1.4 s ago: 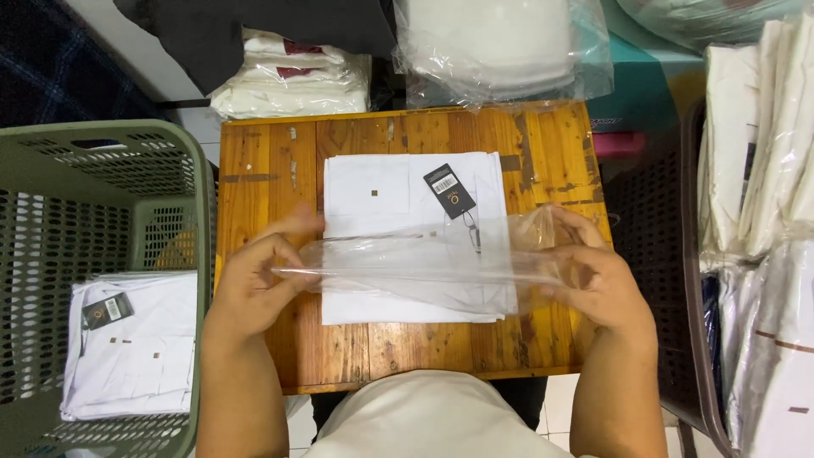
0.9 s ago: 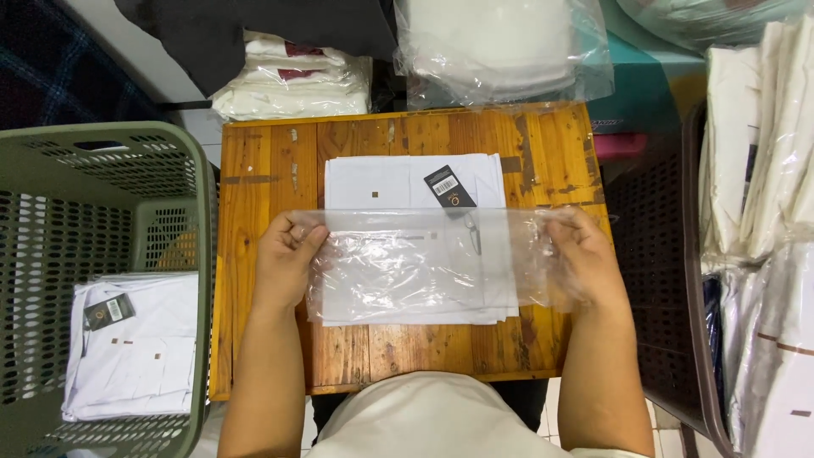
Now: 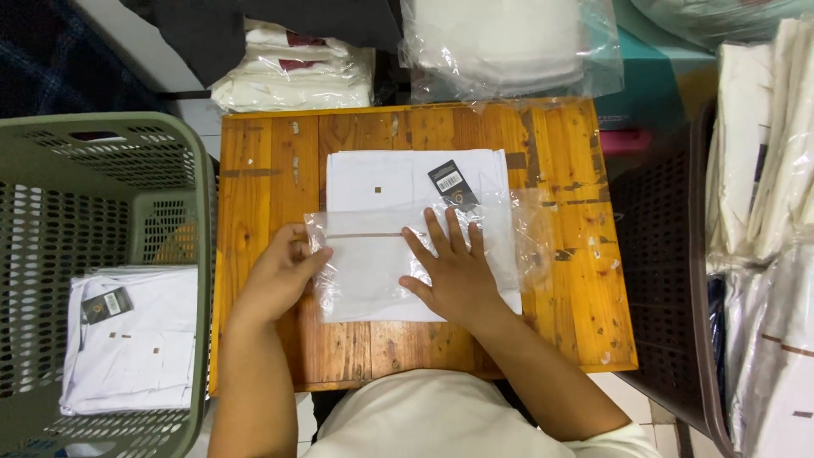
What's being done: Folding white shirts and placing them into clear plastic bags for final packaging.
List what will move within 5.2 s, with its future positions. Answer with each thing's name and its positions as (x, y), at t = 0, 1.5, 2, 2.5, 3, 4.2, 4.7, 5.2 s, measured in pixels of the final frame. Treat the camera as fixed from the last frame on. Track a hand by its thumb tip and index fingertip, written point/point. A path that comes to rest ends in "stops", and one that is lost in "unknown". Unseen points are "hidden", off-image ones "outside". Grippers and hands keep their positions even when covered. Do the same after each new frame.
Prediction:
clear plastic bag: (426, 258) (452, 241) (433, 250) (301, 297) outside (129, 425) hidden hidden
left hand: (326, 249)/(316, 232) (456, 278)/(445, 237) (421, 234)/(390, 222) (306, 339)/(305, 319) outside (155, 394)/(146, 392) outside (325, 307)/(304, 274)
right hand: (401, 278)/(406, 234) (490, 241)/(485, 219) (460, 247)/(452, 222) (324, 362)/(298, 317) outside outside (295, 336)/(286, 331) (469, 254)/(478, 216)

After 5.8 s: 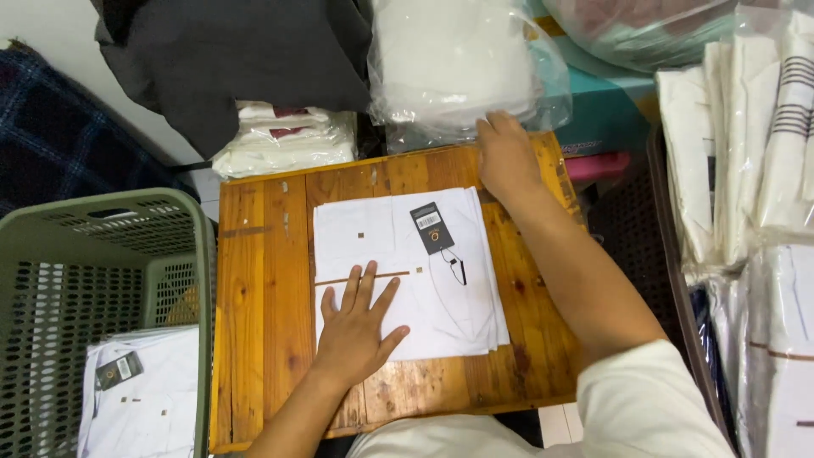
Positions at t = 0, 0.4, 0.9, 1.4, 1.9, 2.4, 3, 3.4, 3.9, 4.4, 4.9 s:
folded white shirt with black tag: (407, 274) (391, 280) (382, 289) (388, 300) (388, 296) (386, 300) (366, 317) (388, 335) stops
clear plastic bag: hidden hidden hidden hidden (433, 105) (437, 140) (422, 186) (369, 222) (315, 260) (340, 248) (332, 239)
left hand: (406, 325)/(394, 278) (390, 331)/(379, 284) (394, 344)/(373, 297) (402, 358)/(379, 309) (403, 355)/(379, 307) (420, 284)/(403, 246) (337, 281)/(306, 259) (327, 355)/(290, 340) (264, 367)/(197, 362) (304, 347)/(287, 317) (300, 345)/(249, 299)
right hand: (486, 147)/(474, 118) (449, 154)/(451, 156) (420, 172)/(433, 149) (435, 144)/(441, 152) (453, 163)/(460, 169) (434, 208)/(438, 201) (397, 245)/(397, 230) (315, 304)/(305, 303) (339, 334)/(318, 349) (374, 287)/(373, 275) (434, 274)/(465, 241)

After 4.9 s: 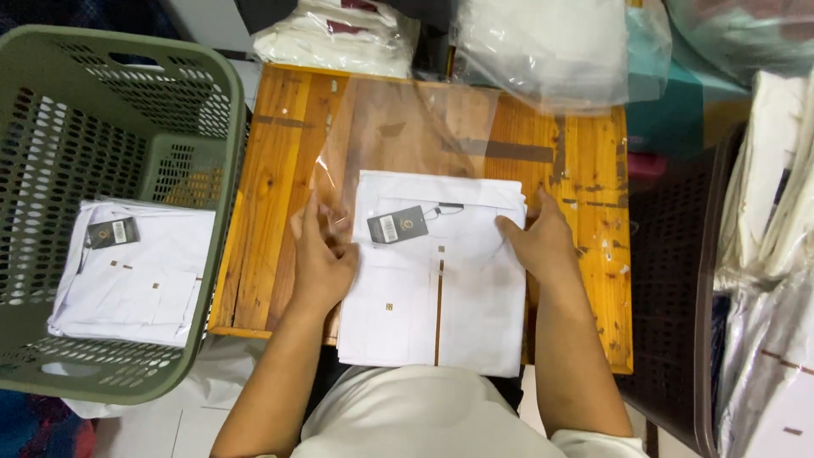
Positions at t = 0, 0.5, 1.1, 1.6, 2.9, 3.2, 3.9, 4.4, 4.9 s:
folded white shirt with black tag: (435, 272) (437, 268) (432, 267) (429, 260) (436, 272) (461, 289) (471, 259) (434, 256) (431, 253)
clear plastic bag: (407, 155) (410, 137) (414, 137) (418, 125) (432, 127) (431, 131) (434, 135) (418, 128) (407, 127)
left hand: (352, 253)/(313, 195) (355, 178)/(352, 178) (376, 184)/(360, 180) (384, 177)/(364, 164) (392, 173)/(389, 165) (367, 134)/(366, 145) (385, 202)/(376, 221) (403, 176)/(389, 157) (394, 197)/(403, 175)
right hand: (500, 221)/(540, 196) (529, 194)/(522, 191) (489, 201)/(491, 188) (483, 202)/(492, 189) (404, 232)/(419, 198) (425, 252)/(432, 189) (441, 226)/(457, 162) (397, 201)/(429, 151) (387, 204)/(424, 193)

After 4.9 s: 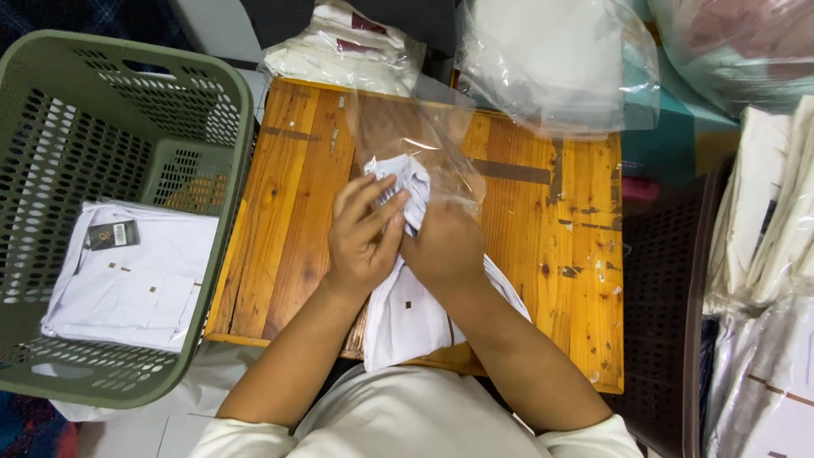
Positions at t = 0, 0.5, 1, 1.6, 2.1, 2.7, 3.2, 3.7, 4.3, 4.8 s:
folded white shirt with black tag: (430, 267) (417, 289) (417, 288) (429, 271) (426, 274) (407, 264) (423, 274) (433, 279) (442, 280) (442, 283)
clear plastic bag: (413, 146) (365, 174) (311, 148) (277, 152) (301, 145) (354, 147) (390, 162) (405, 169) (429, 174) (429, 176)
left hand: (398, 213)/(407, 191) (326, 262)/(324, 241) (297, 182)/(310, 153) (298, 213)/(278, 146) (300, 201)/(326, 144) (298, 169)/(341, 137) (320, 181)/(381, 152) (344, 190)/(405, 162) (371, 207)/(402, 208) (397, 214)/(418, 227)
right hand: (389, 218)/(425, 209) (369, 261)/(376, 196) (385, 253)/(385, 214) (420, 228)/(445, 199) (411, 231)/(438, 189) (437, 223)/(454, 183) (472, 223)/(505, 197) (472, 279)/(490, 220) (499, 234)/(490, 212) (476, 258)/(522, 211)

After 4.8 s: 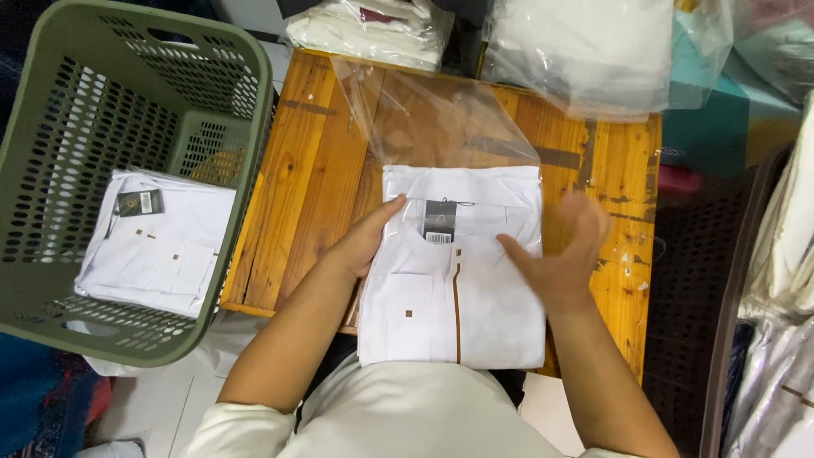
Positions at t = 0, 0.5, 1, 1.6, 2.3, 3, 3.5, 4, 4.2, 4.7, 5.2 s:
folded white shirt with black tag: (455, 265) (458, 264) (460, 264) (460, 264) (459, 264) (453, 263) (458, 264) (458, 264) (461, 250) (440, 263) (438, 265)
left hand: (412, 191)/(434, 206) (426, 178)/(451, 193) (430, 182)/(427, 190) (433, 165)/(403, 175) (431, 175)/(425, 189) (430, 191)/(419, 187) (394, 223)/(424, 218) (380, 232)/(410, 232) (375, 214)/(406, 212) (383, 193)/(414, 194) (367, 236)/(398, 235)
right hand: (492, 241)/(545, 194) (456, 217)/(456, 223) (474, 250)/(476, 252) (425, 229)/(426, 231) (409, 238)/(406, 245) (468, 230)/(498, 202) (552, 200)/(514, 186) (564, 243)/(512, 221) (555, 237)/(504, 217) (536, 218)/(535, 204) (534, 255)/(496, 253)

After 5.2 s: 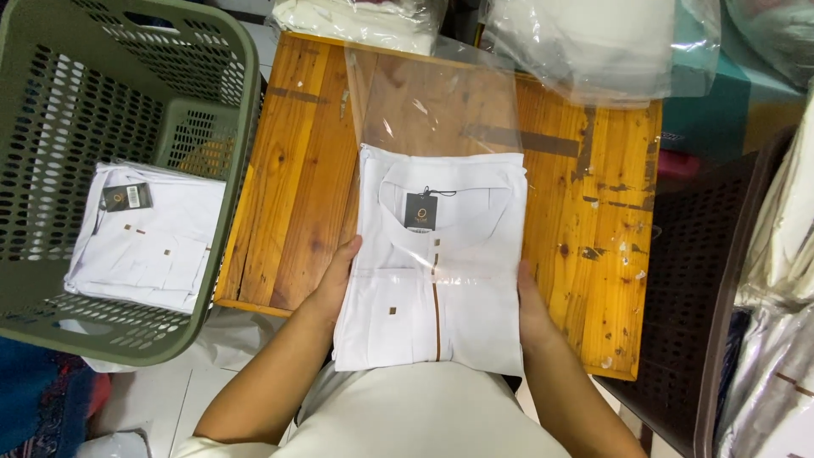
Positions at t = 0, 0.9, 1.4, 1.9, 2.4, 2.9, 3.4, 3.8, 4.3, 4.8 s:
folded white shirt with black tag: (435, 260) (429, 240) (423, 209) (420, 188) (409, 168) (406, 145) (415, 138) (408, 135) stops
clear plastic bag: (436, 155) (421, 175) (420, 148) (415, 136) (408, 136) (406, 137) (414, 134) (407, 139) (408, 138) (406, 144)
left hand: (362, 232)/(394, 230) (338, 231)/(376, 223) (304, 217)/(356, 201) (390, 286)/(372, 220) (372, 243)/(350, 203) (376, 205)/(326, 185) (402, 210)/(376, 201) (385, 204)/(365, 186) (387, 190)/(353, 186) (372, 216)/(353, 206)
right hand: (531, 248)/(493, 245) (551, 268)/(510, 247) (523, 239)/(496, 211) (525, 212)/(493, 181) (439, 244)/(468, 218) (451, 208)/(473, 197) (455, 198)/(473, 189) (430, 219)/(452, 200) (422, 195)/(459, 182) (453, 208)/(483, 194)

